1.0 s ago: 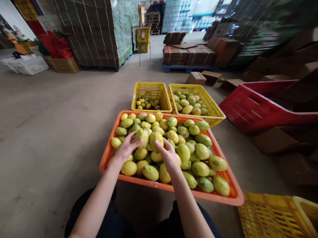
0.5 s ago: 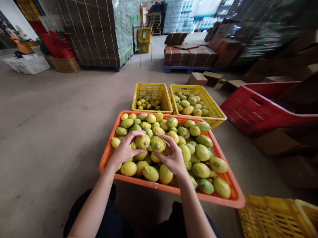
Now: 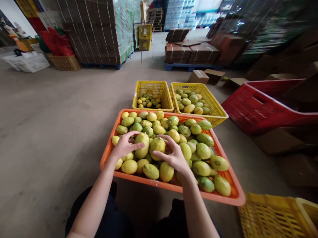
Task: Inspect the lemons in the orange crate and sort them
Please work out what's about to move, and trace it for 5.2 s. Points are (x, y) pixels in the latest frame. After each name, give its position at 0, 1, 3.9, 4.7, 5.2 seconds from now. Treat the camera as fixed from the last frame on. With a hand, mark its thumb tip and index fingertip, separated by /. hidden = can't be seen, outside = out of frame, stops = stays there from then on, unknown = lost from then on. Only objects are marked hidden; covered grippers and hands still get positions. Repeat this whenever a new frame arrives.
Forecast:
ridged yellow-green lemon: (142, 145) (142, 136) (140, 146) (139, 140) (139, 143)
yellow-green lemon: (157, 148) (164, 136) hidden (151, 145) (154, 143)
left hand: (147, 144)/(143, 135) (148, 145)/(141, 129) (138, 134)/(142, 135) (133, 130)/(136, 129) (133, 133)/(142, 137)
right hand: (151, 150)/(155, 138) (156, 141)/(168, 132) unknown

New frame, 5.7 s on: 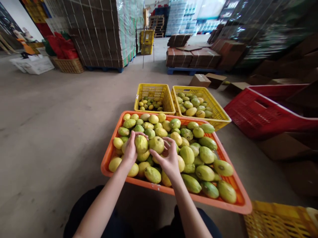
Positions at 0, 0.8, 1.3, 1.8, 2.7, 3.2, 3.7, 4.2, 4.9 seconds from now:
ridged yellow-green lemon: (141, 143) (141, 141) (140, 140) (143, 143) (133, 140) (139, 141) (156, 139) hidden hidden
yellow-green lemon: (157, 145) (158, 148) (160, 147) (163, 147) hidden hidden hidden hidden hidden
left hand: (136, 130)/(141, 133) (136, 134)/(141, 133) (134, 133)/(138, 127) (139, 136)/(141, 131) (128, 135)/(128, 127) (133, 136)/(134, 129) (152, 132)/(153, 125) (199, 94)/(200, 95) (135, 138)/(134, 137)
right hand: (149, 149)/(161, 140) (160, 140)/(155, 143) (164, 140)/(162, 138) (170, 140)/(168, 135) unknown

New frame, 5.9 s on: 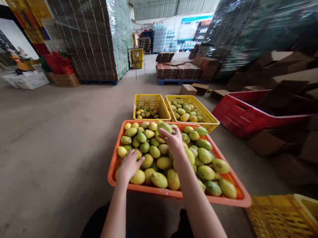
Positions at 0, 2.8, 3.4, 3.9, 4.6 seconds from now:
green and yellow lemon: (165, 129) (161, 153) (164, 145) (167, 141) (167, 143)
plump yellow lemon: hidden (148, 150) (151, 144) (151, 138) (146, 142)
left hand: (141, 157)/(140, 153) (142, 143)/(147, 140) (151, 136)/(151, 134) (144, 133)/(148, 131) (140, 136)/(146, 136)
right hand: (159, 129)/(168, 128) (163, 144)/(161, 148) (158, 138)/(164, 141) (169, 133)/(169, 137) (169, 134)/(168, 139)

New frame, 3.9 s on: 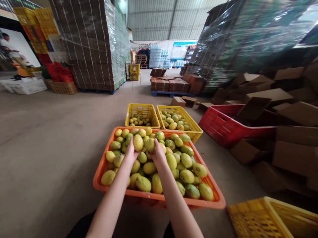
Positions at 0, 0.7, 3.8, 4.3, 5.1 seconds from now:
plump yellow lemon: (138, 142) (132, 146) (136, 149) (134, 148) (130, 146)
left hand: (132, 137)/(136, 136) (127, 140)/(133, 140) (131, 140)/(136, 140) (132, 141)/(132, 141) (125, 139)/(134, 140)

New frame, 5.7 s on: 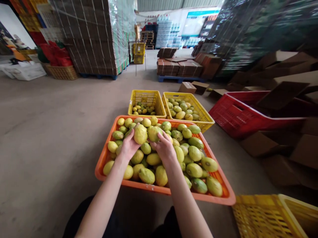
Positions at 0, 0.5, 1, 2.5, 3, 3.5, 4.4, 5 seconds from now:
green and yellow lemon: (155, 134) (157, 134) (159, 138) (143, 103) hidden hidden hidden hidden
plump yellow lemon: (140, 134) (142, 135) (138, 136) (131, 139) (148, 140) hidden hidden hidden
left hand: (134, 129)/(137, 122) (134, 129)/(137, 120) (130, 128)/(140, 126) (125, 134)/(129, 130) (145, 134)/(148, 133) (192, 106)/(189, 105) (140, 160)/(140, 159) (132, 161)/(132, 159)
right hand: (157, 132)/(158, 129) (161, 132)/(160, 130) (163, 126)/(154, 135) (147, 103)/(144, 105) (184, 139)/(181, 139) (239, 153)/(233, 152) (176, 143)/(175, 144) (144, 182)/(143, 170)

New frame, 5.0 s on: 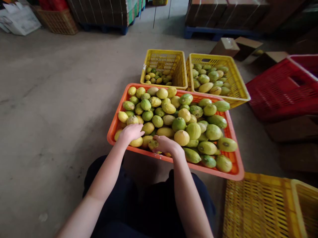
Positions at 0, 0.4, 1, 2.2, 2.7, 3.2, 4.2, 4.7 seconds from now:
large pointed yellow-green lemon: (155, 145) (173, 130) (196, 117) (177, 113) (176, 115) stops
large ridged yellow-green lemon: hidden hidden (150, 118) (156, 115) (152, 113) (148, 114) (153, 114) (155, 119)
left hand: (143, 133)/(143, 131) (152, 132)/(151, 126) (155, 122)/(147, 114) (158, 112)/(156, 106) (145, 104)/(152, 104) (143, 106)/(150, 106) (147, 109)/(149, 104) (164, 128)/(153, 108)
right hand: (153, 152)/(154, 142) (173, 137)/(174, 121) (197, 113)/(194, 113) (175, 113)/(175, 111) unknown

